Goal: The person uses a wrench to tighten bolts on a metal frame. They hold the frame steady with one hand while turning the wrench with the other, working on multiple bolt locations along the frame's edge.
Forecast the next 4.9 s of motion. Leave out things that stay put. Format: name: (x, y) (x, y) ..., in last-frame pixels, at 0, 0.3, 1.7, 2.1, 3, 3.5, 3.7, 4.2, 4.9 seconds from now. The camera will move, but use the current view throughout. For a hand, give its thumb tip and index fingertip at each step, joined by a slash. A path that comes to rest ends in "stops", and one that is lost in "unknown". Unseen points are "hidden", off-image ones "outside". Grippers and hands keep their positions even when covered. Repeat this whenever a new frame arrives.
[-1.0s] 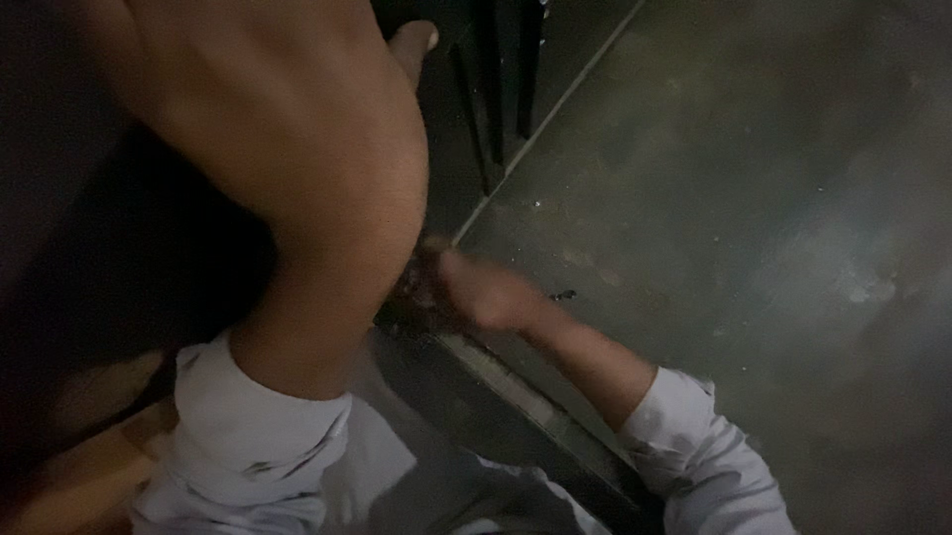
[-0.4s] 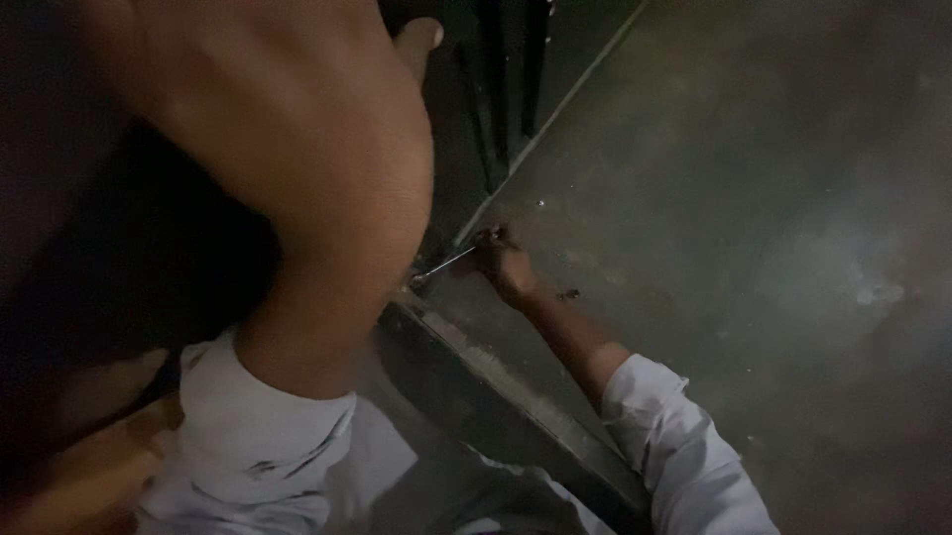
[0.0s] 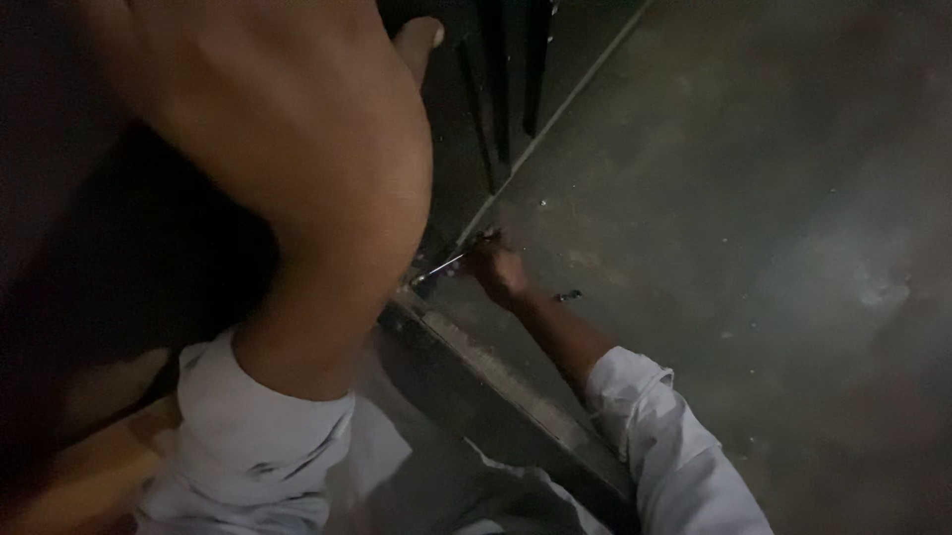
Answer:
silver metal wrench: (451, 262) (448, 256) (449, 254) (448, 254) (451, 243) (453, 235) (450, 244) (451, 254) (456, 242)
right hand: (469, 248)/(466, 260) (471, 254)/(466, 249) (478, 239)/(467, 239) (479, 241)/(467, 248) (416, 254)/(404, 243) (485, 209)/(479, 186) (487, 216)/(481, 198) (473, 237)/(466, 240) (481, 221)/(480, 210)

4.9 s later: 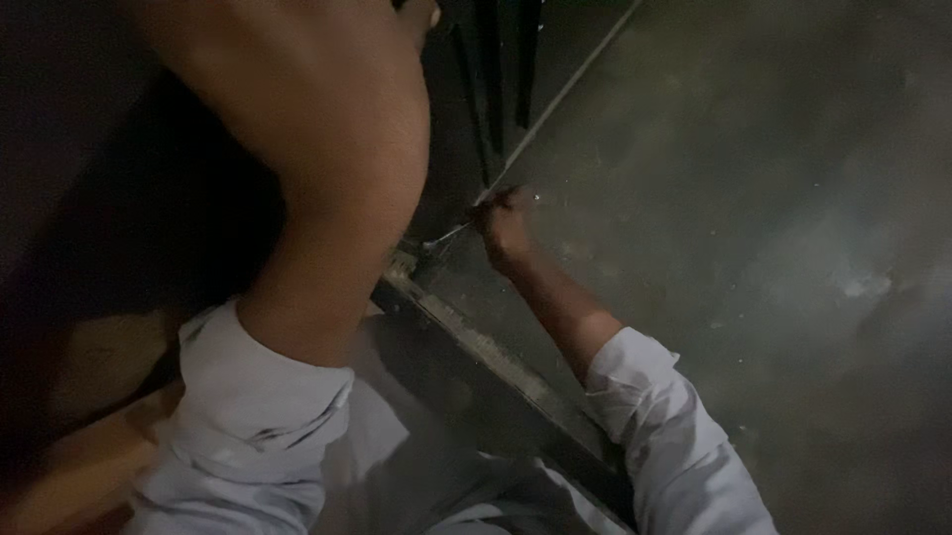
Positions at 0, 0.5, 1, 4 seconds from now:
silver metal wrench: (458, 229) (450, 248) stops
right hand: (483, 208)/(483, 197) (472, 219)/(479, 215) (463, 230)/(470, 232) (466, 240)/(463, 237)

